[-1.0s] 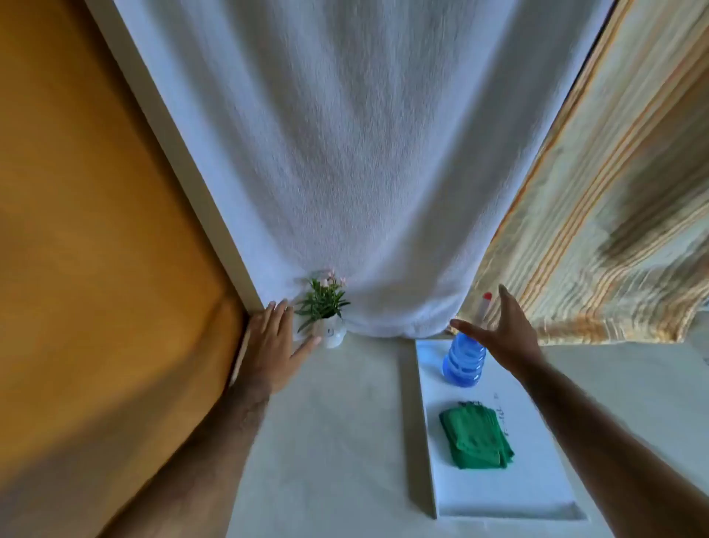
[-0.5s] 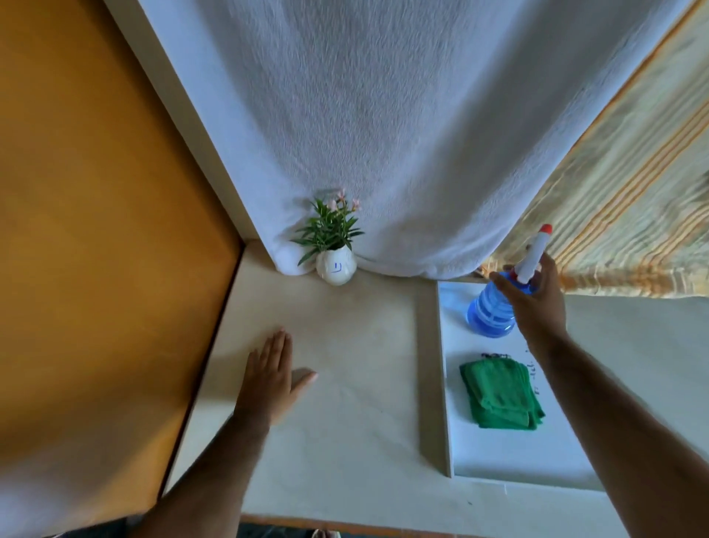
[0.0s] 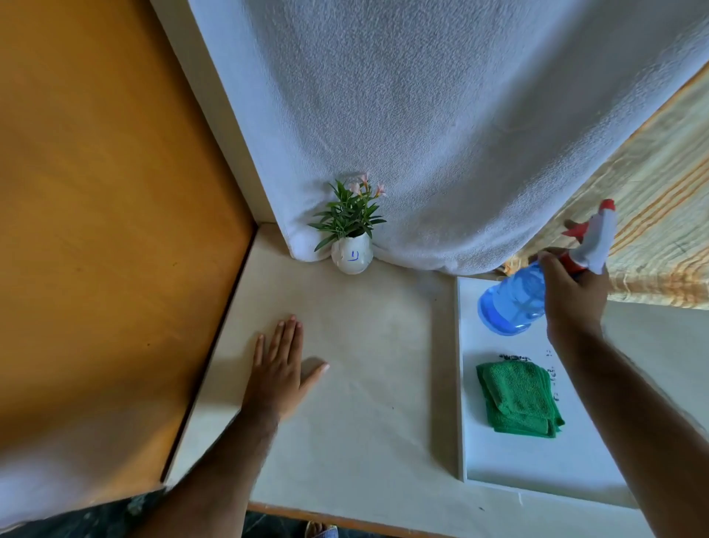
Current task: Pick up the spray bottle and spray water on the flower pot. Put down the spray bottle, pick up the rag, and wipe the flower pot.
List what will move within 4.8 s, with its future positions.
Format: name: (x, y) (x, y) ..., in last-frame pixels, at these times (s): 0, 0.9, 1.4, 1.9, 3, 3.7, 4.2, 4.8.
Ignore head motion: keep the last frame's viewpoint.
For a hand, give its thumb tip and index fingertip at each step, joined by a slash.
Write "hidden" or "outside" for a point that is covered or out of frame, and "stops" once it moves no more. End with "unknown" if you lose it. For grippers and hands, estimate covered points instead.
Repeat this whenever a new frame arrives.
blue spray bottle: (535, 286) (403, 342) (399, 341) (403, 342) (519, 293) stops
green rag: (520, 398) (520, 398) (520, 398) (520, 398) (520, 398) (520, 398) (512, 390) (364, 288)
right hand: (544, 260)/(544, 251) (371, 295)/(376, 297) (362, 285)/(375, 297) (369, 282)/(380, 292) (526, 246)/(543, 250) (490, 392)/(527, 343) (516, 428)/(509, 373) (379, 300)/(363, 280)

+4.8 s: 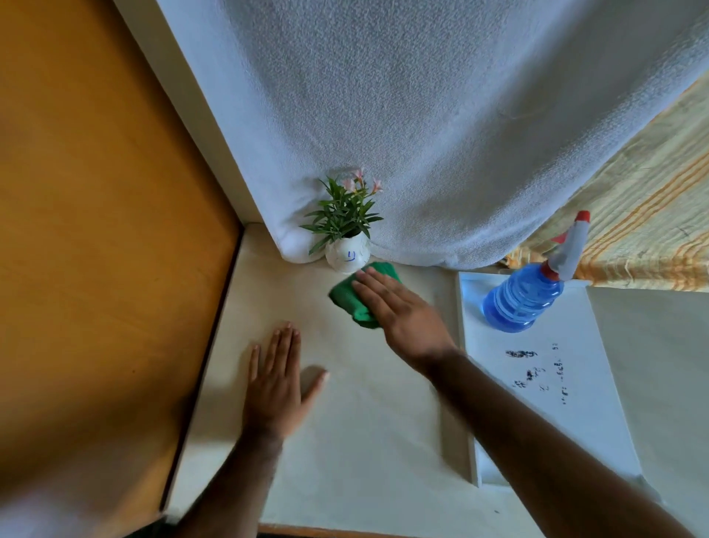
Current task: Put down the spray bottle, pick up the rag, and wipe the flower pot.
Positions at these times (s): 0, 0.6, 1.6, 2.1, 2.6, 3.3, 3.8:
green rag: (364, 293) (346, 276) (347, 260) (344, 261) (356, 270) (355, 282) (511, 357)
right hand: (381, 304)/(362, 282) (357, 292)/(336, 281) (357, 274)/(336, 262) (353, 273)/(334, 263) (363, 284)/(344, 274) (384, 296)/(353, 279) (533, 380)/(513, 344)

